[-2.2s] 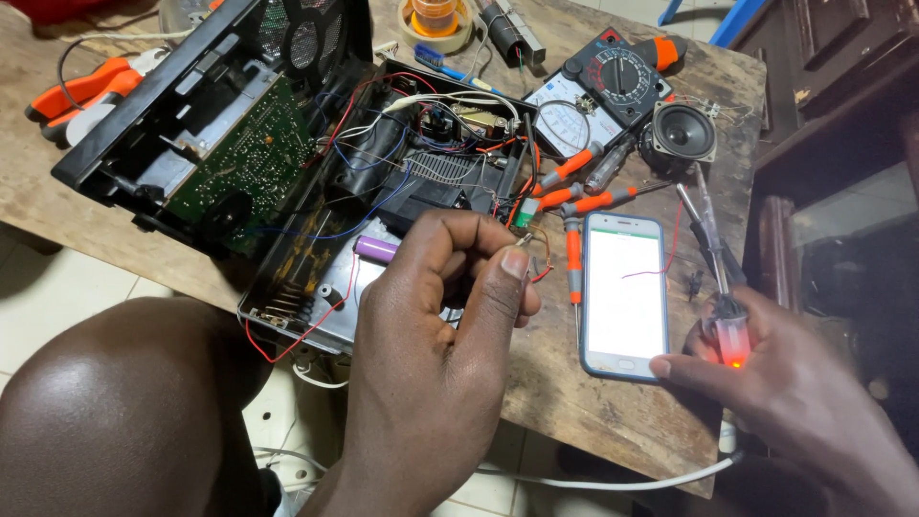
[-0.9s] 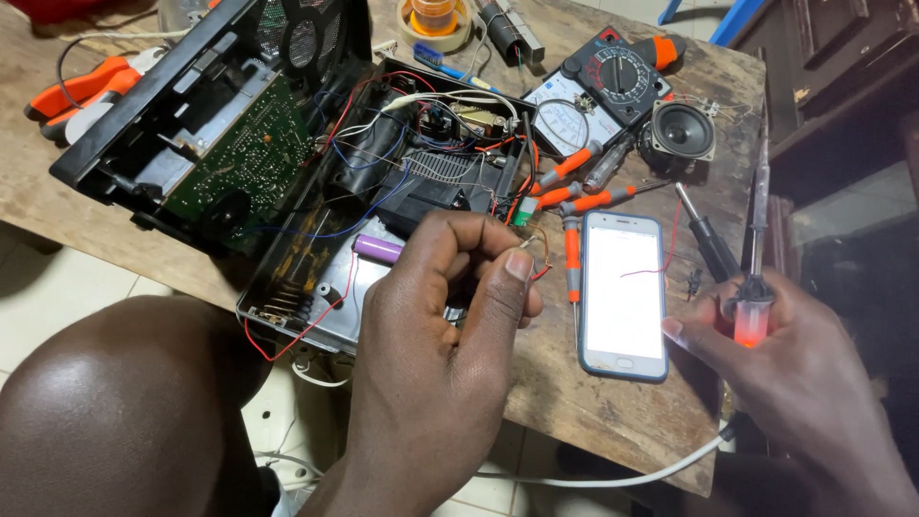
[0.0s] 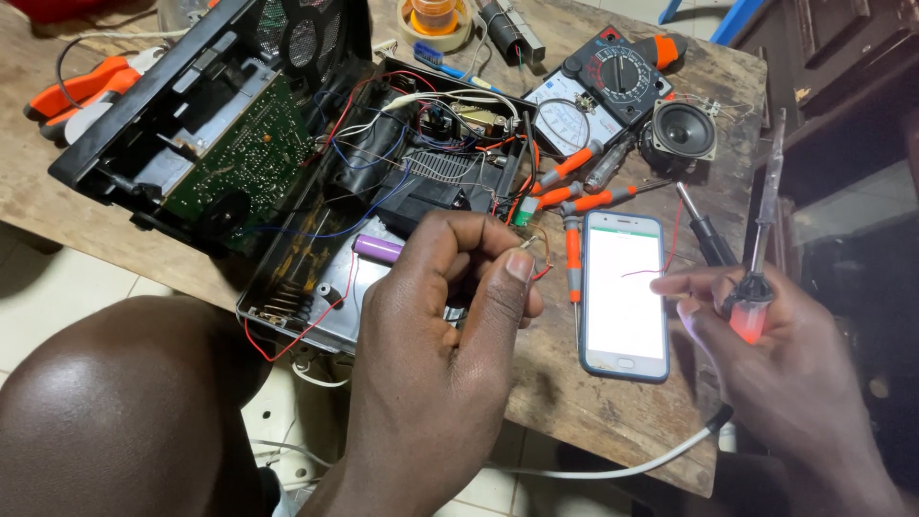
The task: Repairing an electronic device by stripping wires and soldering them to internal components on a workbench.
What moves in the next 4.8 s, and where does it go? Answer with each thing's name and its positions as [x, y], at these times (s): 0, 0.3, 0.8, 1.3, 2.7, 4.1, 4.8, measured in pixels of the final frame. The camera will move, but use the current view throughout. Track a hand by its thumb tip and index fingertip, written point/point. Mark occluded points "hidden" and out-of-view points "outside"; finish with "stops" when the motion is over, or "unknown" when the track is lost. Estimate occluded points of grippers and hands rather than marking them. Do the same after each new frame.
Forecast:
soldering iron with glowing red handle: [752, 290] [748, 294] [730, 305] [744, 299] [734, 287] stops
right hand: [688, 319]/[671, 305] [682, 322]/[694, 327] [661, 368]/[696, 331] [669, 355]/[702, 348] [679, 307]/[663, 292] [675, 288]/[664, 302] [671, 288]/[668, 297]

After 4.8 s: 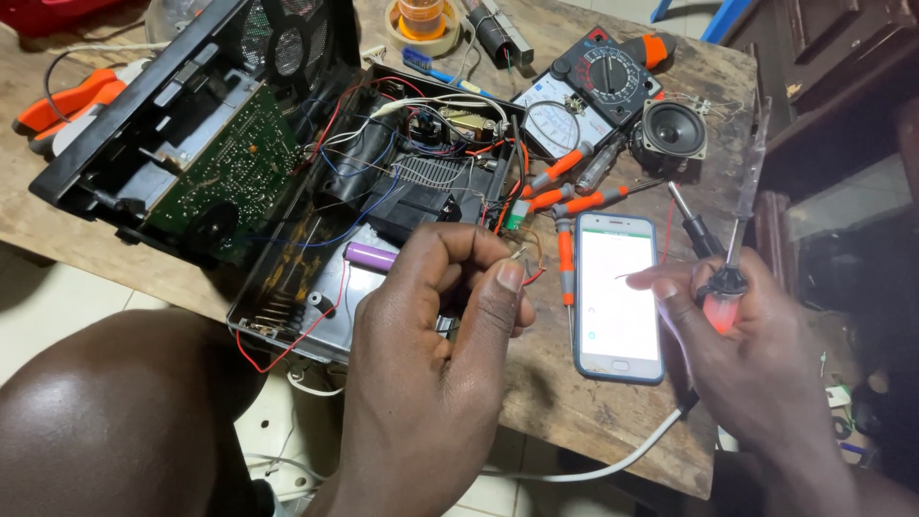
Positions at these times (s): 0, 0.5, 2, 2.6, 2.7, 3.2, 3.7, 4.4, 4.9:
soldering iron with glowing red handle: [727, 283] [712, 281] [732, 290] [723, 296] [719, 295] [715, 284] [727, 279] [706, 280] [728, 276]
right hand: [659, 288]/[657, 297] [658, 296]/[641, 265] [663, 341]/[686, 341] [661, 347]/[689, 344] [654, 345]/[712, 300] [646, 324]/[688, 329] [651, 312]/[694, 323] [659, 306]/[637, 252] [672, 298]/[660, 269]

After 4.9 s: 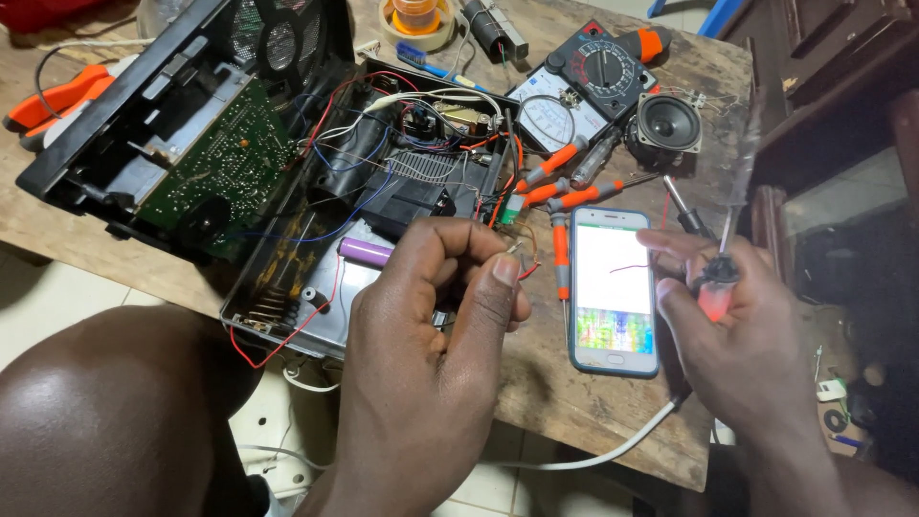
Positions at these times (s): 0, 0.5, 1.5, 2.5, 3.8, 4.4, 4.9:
soldering iron with glowing red handle: [721, 270] [772, 268] [797, 274] [773, 261] [651, 310] stops
red and black wire with metal tip: [511, 250] [508, 252] [530, 266] [550, 287] [571, 316] stops
left hand: [505, 277]/[514, 269] [502, 278]/[510, 269] [518, 291]/[523, 281] [536, 309]/[543, 304] [553, 339]/[555, 318] stops
right hand: [665, 293]/[654, 263] [703, 277]/[729, 287] [708, 264]/[744, 297] [702, 277]/[711, 287] [592, 328]/[585, 324] [593, 324]/[577, 324] [592, 324]/[577, 330]

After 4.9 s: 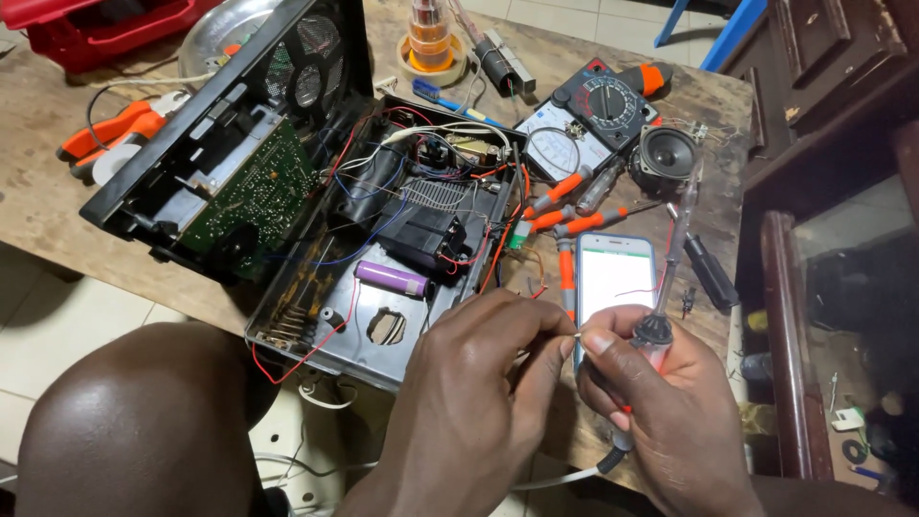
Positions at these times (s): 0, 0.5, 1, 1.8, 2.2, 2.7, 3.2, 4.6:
soldering iron with glowing red handle: [652, 332] [611, 363] [596, 371] [590, 385] stops
red and black wire with metal tip: [577, 335] [521, 291] [519, 282] [516, 279] [521, 278] hidden hidden hidden
left hand: [557, 352]/[559, 332] [510, 313]/[520, 311] [501, 307]/[518, 303] [498, 305]/[502, 284] [508, 304]/[505, 280] [514, 294]/[516, 272] [511, 283]/[515, 263] [517, 289]/[520, 265]
right hand: [597, 345]/[583, 350] [554, 372]/[564, 383] [542, 380]/[557, 384] [537, 402]/[538, 414] [541, 405]/[542, 415] [545, 424]/[552, 441] [548, 424]/[540, 448] [548, 414]/[548, 438]

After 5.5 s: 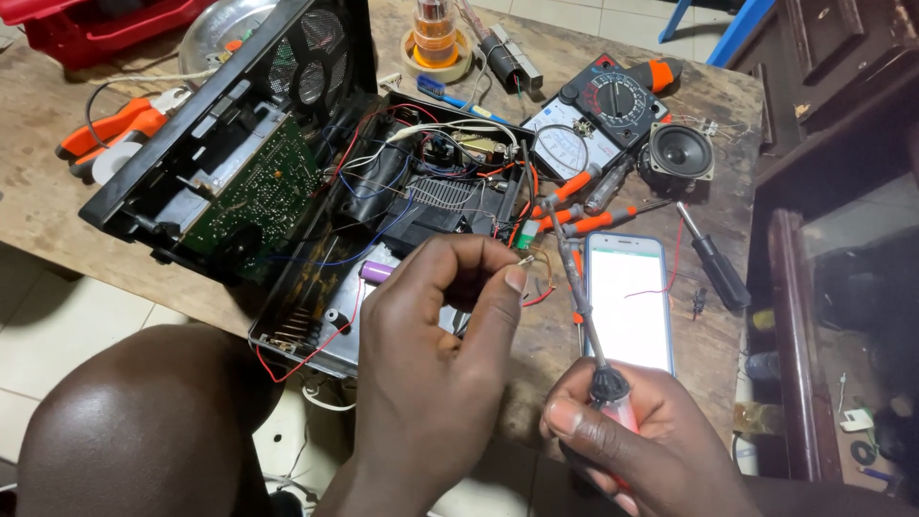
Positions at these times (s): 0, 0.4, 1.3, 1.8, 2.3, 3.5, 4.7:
soldering iron with glowing red handle: [607, 385] [597, 387] [590, 361] [605, 341] [602, 333] [599, 345] [607, 342]
red and black wire with metal tip: [524, 261] [531, 271] [572, 303] [570, 302] [555, 287] [583, 315] [590, 322]
left hand: [508, 290]/[513, 278] [522, 298]/[530, 289] [561, 329]/[559, 308] [557, 328]/[556, 308] [542, 314]/[540, 296] [568, 340]/[574, 329] [571, 346]/[576, 335]
right hand: [563, 414]/[556, 430] [554, 402]/[548, 421] [560, 372]/[533, 365] [568, 385]/[546, 345] [584, 378]/[555, 358] [571, 386]/[548, 382] [574, 379]/[542, 357]

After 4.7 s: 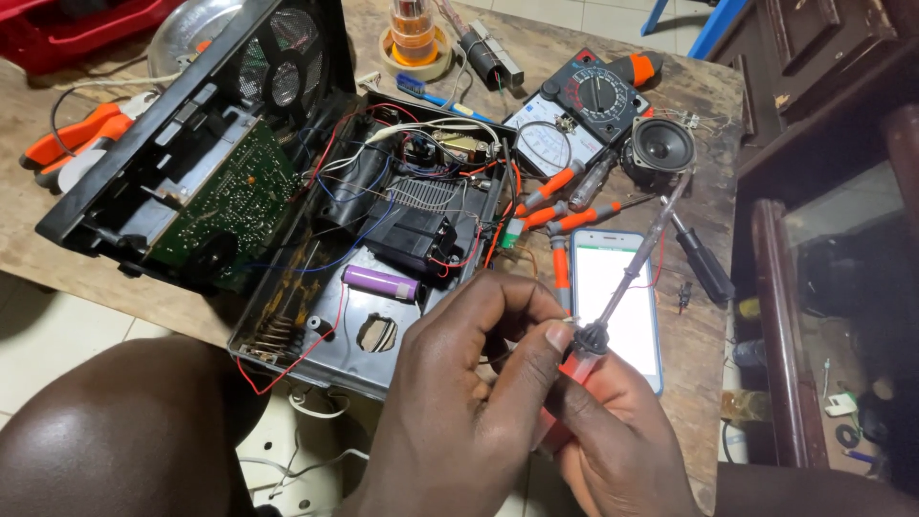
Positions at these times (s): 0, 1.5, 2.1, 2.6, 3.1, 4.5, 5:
soldering iron with glowing red handle: [590, 339] [562, 355] [569, 346] [572, 346] [569, 347] [760, 278] [727, 289]
red and black wire with metal tip: [567, 320] [462, 335] [462, 335] [461, 339] [457, 345] [462, 357] [462, 364]
left hand: [548, 345]/[554, 333] [450, 278]/[468, 275] [459, 281]/[476, 282] [461, 285]/[480, 284] [464, 289]/[483, 286] [464, 286]/[489, 287] [476, 293]/[499, 293]
right hand: [557, 377]/[526, 356] [537, 373]/[541, 343] [542, 361]/[557, 343] [547, 359]/[567, 336] [542, 361]/[564, 334] [716, 291]/[716, 291] [690, 299]/[701, 297]

